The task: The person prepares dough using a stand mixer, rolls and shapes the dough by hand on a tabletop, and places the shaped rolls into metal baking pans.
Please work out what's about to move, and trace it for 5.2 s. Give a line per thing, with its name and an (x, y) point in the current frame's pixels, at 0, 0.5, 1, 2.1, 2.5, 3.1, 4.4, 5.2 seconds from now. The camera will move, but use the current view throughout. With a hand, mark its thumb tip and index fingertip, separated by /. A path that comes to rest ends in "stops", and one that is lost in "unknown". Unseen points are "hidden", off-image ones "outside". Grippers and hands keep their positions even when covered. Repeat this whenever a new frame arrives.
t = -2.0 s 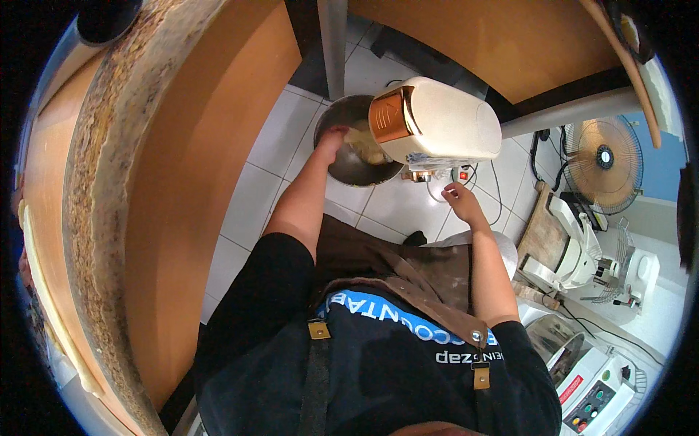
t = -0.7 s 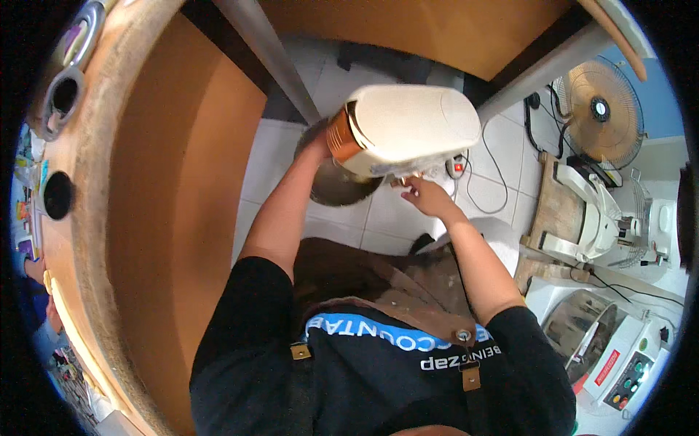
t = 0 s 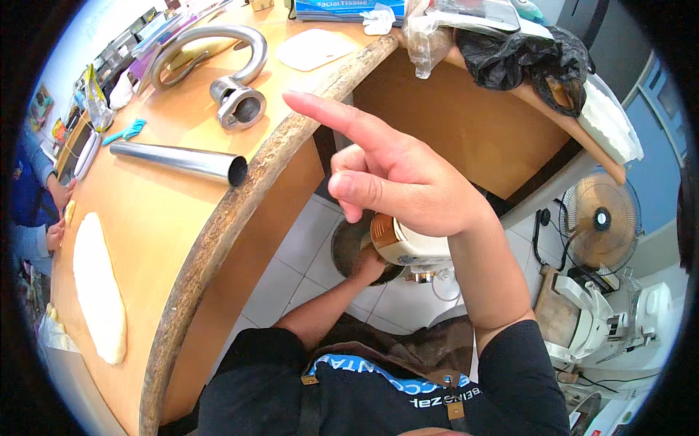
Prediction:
steel mixing bowl with dough: (360, 251) (360, 251) (360, 251) (360, 251) (360, 251) (360, 251) (352, 264) (315, 296)
dough hook with black disc: hidden hidden (362, 259) (358, 254) (358, 258) (349, 265) (313, 305) (314, 351)
left hand: (387, 251)/(384, 237) (387, 229)/(388, 223) (347, 261)/(345, 256) (362, 261)/(375, 234) (351, 262)/(365, 243) (346, 267)/(344, 240) (307, 263)/(310, 252) (279, 316)/(275, 304)
right hand: (330, 187)/(294, 106) (378, 303)/(374, 301) (396, 280)/(399, 285) (396, 276)/(398, 282) (397, 278)/(400, 283) (391, 278)/(396, 282) (386, 278)/(384, 280) (361, 287)/(362, 284)

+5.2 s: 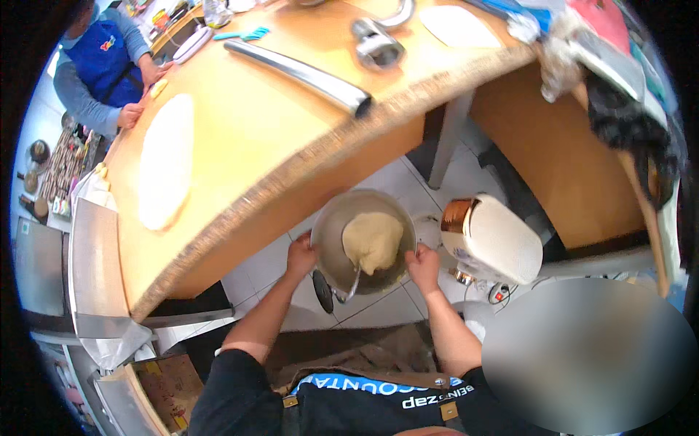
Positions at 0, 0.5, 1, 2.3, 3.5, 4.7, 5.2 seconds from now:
steel mixing bowl with dough: (364, 242) (364, 335) (361, 359) (201, 189) (258, 144) (483, 14) (501, 12)
dough hook with black disc: (334, 292) (350, 388) outside hidden (81, 328) outside outside
left hand: (320, 246)/(322, 234) (315, 351)/(315, 345) (280, 376)/(284, 354) (80, 232)/(98, 209) (107, 178)/(130, 158) outside outside
right hand: (406, 255)/(409, 253) (417, 340)/(422, 344) (459, 374)/(468, 377) (582, 128)/(604, 230) outside/(474, 15) (595, 25)/(595, 30) (595, 25)/(598, 48)

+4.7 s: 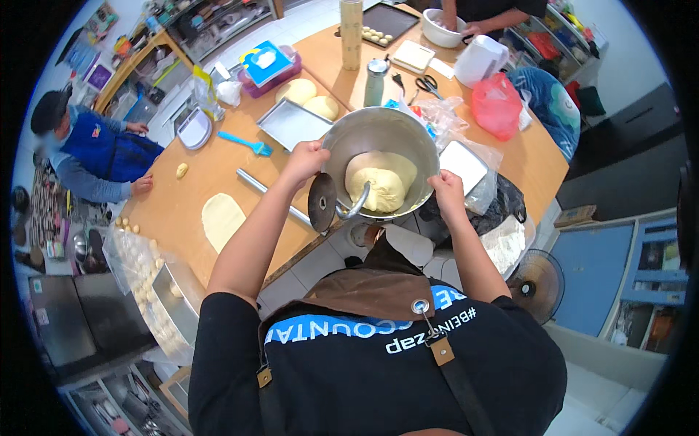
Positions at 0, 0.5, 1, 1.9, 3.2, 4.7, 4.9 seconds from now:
large piece of pale dough: (223, 221) (223, 221) (223, 221) (242, 237) (178, 262) (222, 222) (230, 220)
left hand: (328, 157)/(337, 149) (294, 176)/(296, 171) (271, 281)/(249, 263) (227, 213)/(211, 204) (194, 255)/(184, 250) (266, 272)/(249, 247) (236, 224)/(218, 209)
right hand: (431, 179)/(428, 183) (439, 169)/(437, 179) (303, 244)/(309, 234) (230, 201)/(225, 190) (201, 234)/(197, 234) (276, 261)/(265, 248) (257, 217)/(253, 208)

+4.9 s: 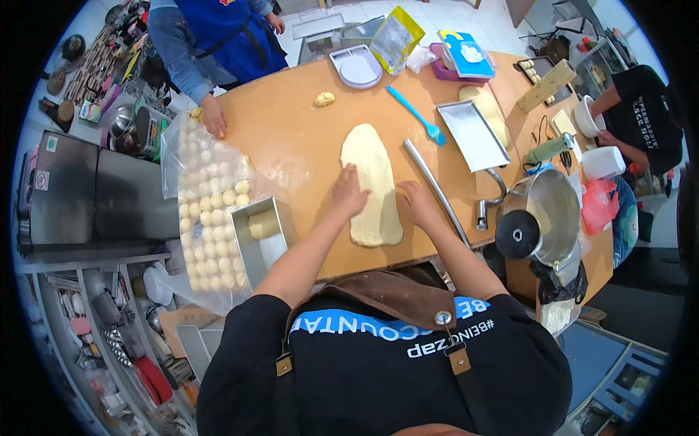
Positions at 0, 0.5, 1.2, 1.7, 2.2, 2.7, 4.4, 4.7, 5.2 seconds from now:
large piece of pale dough: (371, 186) (369, 194) (368, 190) (371, 191) (372, 201) (372, 199) (375, 210) stops
left hand: (369, 192)/(354, 165) (359, 156)/(345, 147) (333, 137)/(330, 127) (361, 153)/(358, 133) (362, 153)/(357, 133) (370, 163)/(356, 134) (375, 185)/(373, 170) (369, 179)/(364, 170) (374, 180)/(370, 164)
right hand: (400, 198)/(398, 186) (369, 143)/(369, 134) (374, 142)/(379, 121) (362, 156)/(361, 135) (358, 148)/(361, 131) (360, 151)/(365, 130) (388, 184)/(378, 165) stops

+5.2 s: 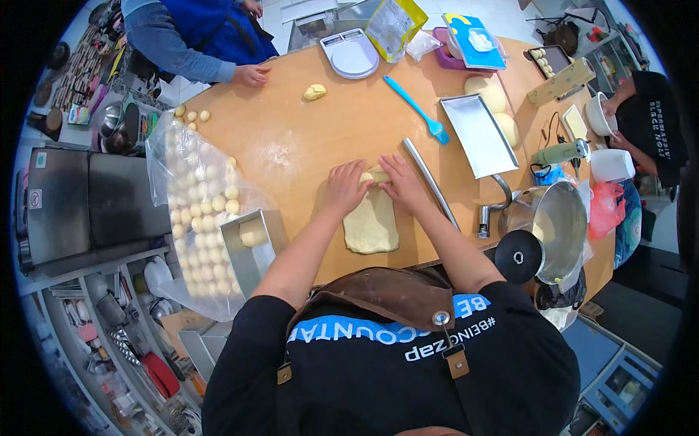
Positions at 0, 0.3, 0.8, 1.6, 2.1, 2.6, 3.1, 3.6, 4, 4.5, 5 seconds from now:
left hand: (370, 181)/(366, 163) (374, 190)/(372, 172) (376, 189)/(374, 173) (369, 189)/(360, 167) (362, 189)/(352, 188) (350, 187)/(334, 178) (365, 210)/(356, 187) (371, 232)/(365, 207) (372, 224)/(368, 200) (368, 229)/(358, 205) (366, 229)/(351, 219)
right hand: (380, 186)/(379, 163) (382, 188)/(384, 168) (385, 187)/(383, 164) (383, 201)/(387, 183) (378, 193)/(384, 176) (381, 192)/(392, 168) (384, 212)/(382, 188) (389, 224)/(387, 198) (378, 229)/(375, 198) (381, 230)/(385, 199) (384, 231)/(391, 211)

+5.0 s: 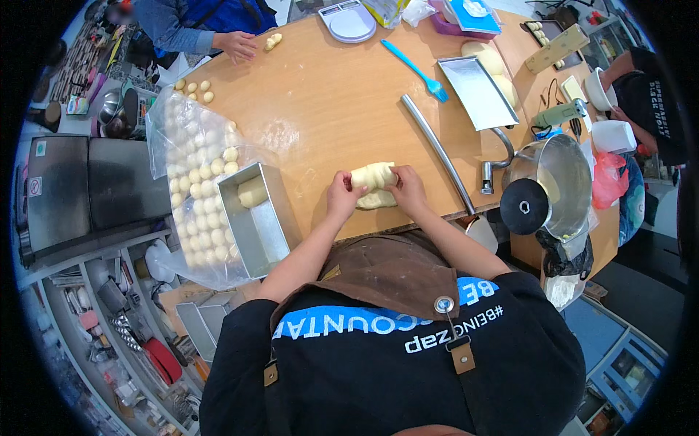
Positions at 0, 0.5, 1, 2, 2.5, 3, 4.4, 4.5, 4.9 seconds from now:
large piece of pale dough: (374, 181) (374, 189) (378, 195) (375, 196) (375, 204) (377, 211) (371, 182) stops
left hand: (368, 187)/(352, 178) (372, 196)/(372, 172) (376, 206)/(375, 181) (372, 211)/(369, 177) (371, 214)/(370, 182) (366, 224)/(371, 198) (355, 185)/(336, 170) (360, 197)/(354, 172) (360, 199)/(358, 169)
right hand: (386, 189)/(393, 169) (383, 200)/(381, 173) (383, 206)/(383, 177) (379, 212)/(384, 176) (386, 217)/(387, 181) (383, 225)/(382, 191) (397, 189)/(413, 157) (395, 193)/(404, 157) (389, 193)/(385, 158)

